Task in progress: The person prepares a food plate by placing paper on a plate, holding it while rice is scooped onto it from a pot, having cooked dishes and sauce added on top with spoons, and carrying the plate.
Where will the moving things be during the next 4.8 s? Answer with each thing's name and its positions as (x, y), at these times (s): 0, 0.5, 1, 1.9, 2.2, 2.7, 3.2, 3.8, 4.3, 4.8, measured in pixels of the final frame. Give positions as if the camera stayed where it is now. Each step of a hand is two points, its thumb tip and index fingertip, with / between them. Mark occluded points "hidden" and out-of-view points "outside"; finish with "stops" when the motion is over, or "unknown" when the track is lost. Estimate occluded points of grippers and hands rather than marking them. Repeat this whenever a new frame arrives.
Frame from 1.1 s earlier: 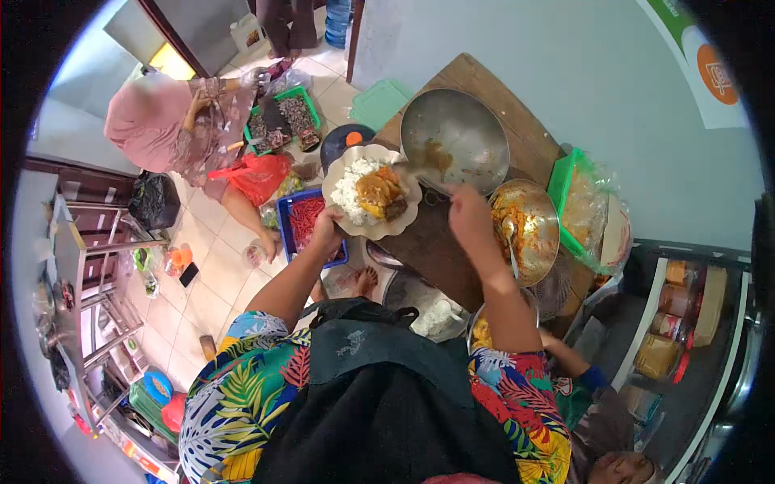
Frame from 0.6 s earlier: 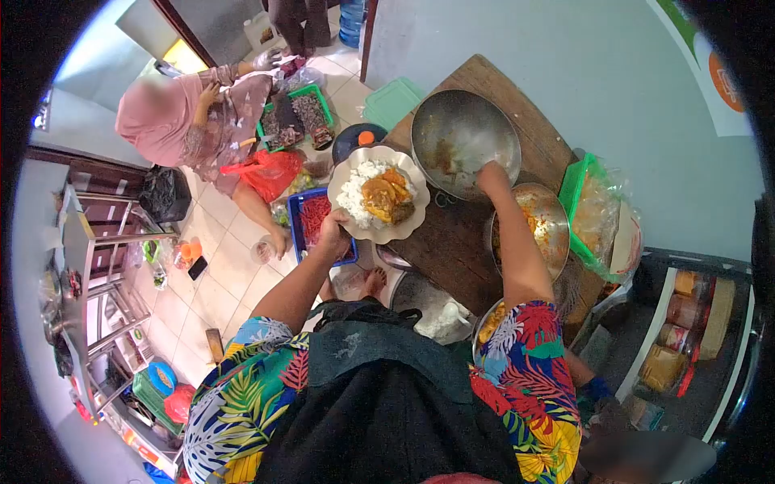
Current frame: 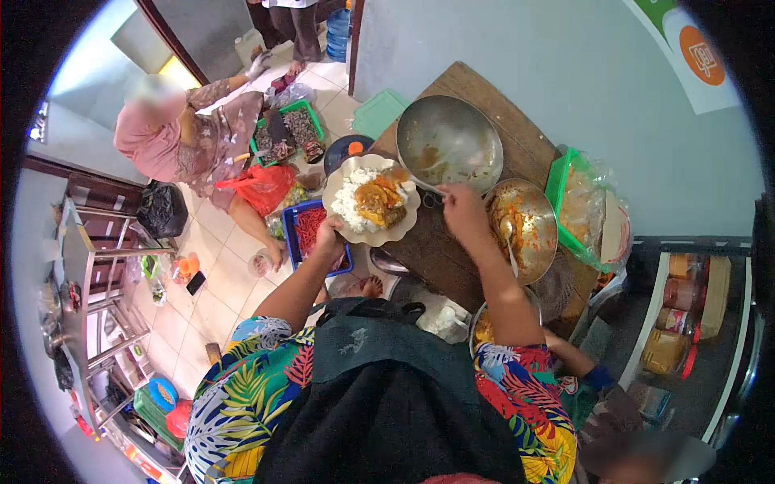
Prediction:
scalloped plate with paper, rice and curry: (371, 200) (373, 206) (361, 222) (369, 208) (366, 218) (356, 220) (330, 220) (206, 320) (153, 347) (158, 363)
metal serving spoon: (418, 183) (454, 179) (469, 158) (510, 318) (494, 331) hidden hidden hidden hidden hidden
left hand: (341, 222)/(347, 215) (341, 230)/(351, 219) (331, 249)/(338, 232) (331, 229)/(342, 215) (323, 239)/(338, 223) (317, 247)/(329, 227) (317, 264)/(313, 245) (222, 361)/(210, 346) (174, 383)/(165, 369) (182, 397)/(173, 385)
right hand: (449, 201)/(443, 189) (475, 200)/(472, 191) (490, 148)/(490, 152) (522, 339)/(522, 338) (502, 348)/(505, 345) (508, 321)/(515, 313) (489, 192)/(495, 190) (352, 220)/(357, 209) (240, 245)/(242, 232) (228, 247)/(227, 235)

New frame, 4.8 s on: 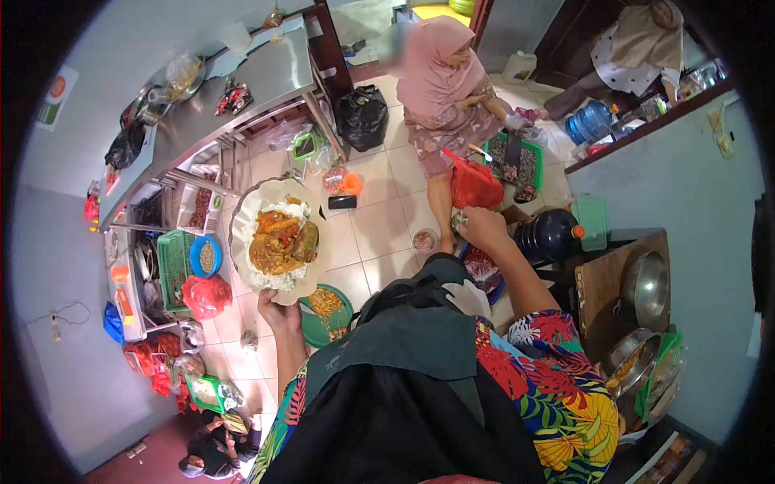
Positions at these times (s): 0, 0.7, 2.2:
scalloped plate with paper, rice and curry: (280, 240) (299, 199) (296, 48)
left hand: (274, 292)/(272, 270) (283, 247)/(284, 227) (281, 66)/(282, 63)
right hand: (464, 229)/(470, 219) (493, 244)/(499, 239) (394, 86)/(396, 88)

